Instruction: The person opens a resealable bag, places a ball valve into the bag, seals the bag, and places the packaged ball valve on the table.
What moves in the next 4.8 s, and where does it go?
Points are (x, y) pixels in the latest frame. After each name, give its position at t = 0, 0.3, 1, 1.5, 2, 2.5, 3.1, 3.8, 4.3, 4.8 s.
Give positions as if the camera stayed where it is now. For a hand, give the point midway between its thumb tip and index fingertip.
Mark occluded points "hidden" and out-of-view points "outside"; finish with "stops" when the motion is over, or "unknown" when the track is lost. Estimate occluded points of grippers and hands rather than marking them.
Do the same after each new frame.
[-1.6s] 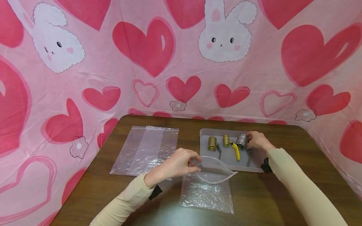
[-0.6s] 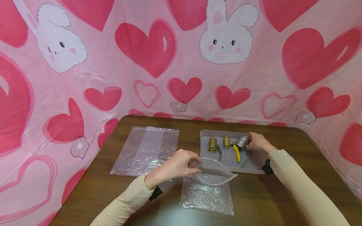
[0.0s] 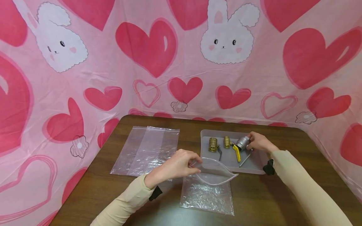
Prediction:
silver ball valve: (244, 144) (244, 143) (244, 143) (246, 141) (248, 132) (244, 127) (237, 126) (227, 136) (220, 146) (217, 153)
right hand: (250, 145) (250, 143) (249, 142) (251, 139) (254, 130) (252, 126) (245, 125) (235, 136) (228, 146) (225, 154)

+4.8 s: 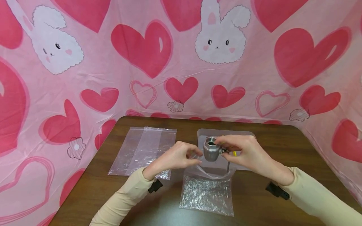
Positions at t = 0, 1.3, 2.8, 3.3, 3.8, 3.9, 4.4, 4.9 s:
silver ball valve: (213, 150) (209, 163) (207, 177) (205, 184) stops
clear resealable bag: (208, 185) (212, 189) (216, 189) (216, 184) stops
right hand: (220, 150) (214, 164) (211, 177) (212, 171) (216, 162) (218, 160) (224, 166) (231, 166)

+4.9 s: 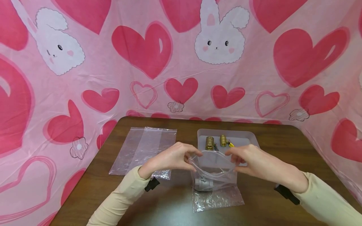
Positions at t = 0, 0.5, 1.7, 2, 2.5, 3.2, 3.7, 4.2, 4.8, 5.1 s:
silver ball valve: (205, 184) (205, 184) (200, 185) (198, 186) (198, 184) stops
clear resealable bag: (215, 181) (215, 180) (212, 174) (212, 172) stops
left hand: (199, 165) (196, 157) (191, 152) (192, 151) (191, 150) (192, 147) (196, 148) (201, 148) (205, 149) (206, 151)
right hand: (230, 165) (235, 162) (239, 161) (241, 159) (243, 156) (240, 153) (234, 153) (230, 152) (228, 152) (224, 153)

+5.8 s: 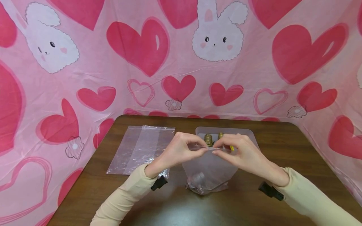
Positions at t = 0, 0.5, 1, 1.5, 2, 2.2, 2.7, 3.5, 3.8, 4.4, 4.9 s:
left hand: (208, 151) (208, 151) (206, 152) (201, 150) (194, 149) (193, 151) (189, 147) (188, 144) (189, 146) stops
right hand: (215, 154) (214, 153) (220, 154) (228, 153) (234, 154) (235, 155) (239, 154) (244, 153) (242, 156) (230, 174) (224, 179)

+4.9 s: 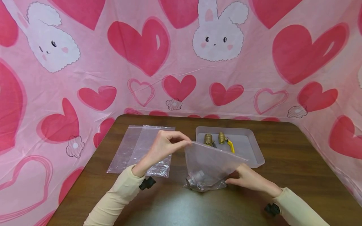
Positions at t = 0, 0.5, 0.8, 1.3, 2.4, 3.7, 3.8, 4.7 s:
silver ball valve: (196, 180) (196, 180) (195, 180) (195, 185) (198, 196) (197, 190) stops
clear resealable bag: (212, 167) (210, 165) (210, 165) (209, 165) (206, 167) (202, 164) stops
left hand: (191, 145) (189, 142) (189, 142) (188, 142) (183, 140) (179, 141) (178, 141) (180, 139)
right hand: (224, 178) (225, 183) (224, 184) (226, 189) (224, 184) (220, 180) (219, 179) (218, 176)

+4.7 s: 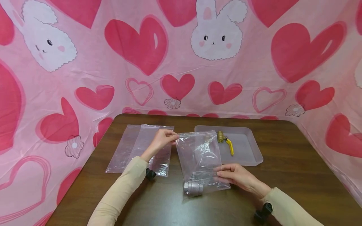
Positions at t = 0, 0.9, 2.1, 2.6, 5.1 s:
silver ball valve: (194, 188) (200, 189) (220, 193) (234, 194) (278, 176)
clear resealable bag: (201, 162) (208, 163) (232, 167) (246, 168) (284, 158)
left hand: (179, 138) (182, 139) (187, 164) (187, 167) (164, 157)
right hand: (217, 175) (224, 179) (250, 185) (265, 187) (308, 168)

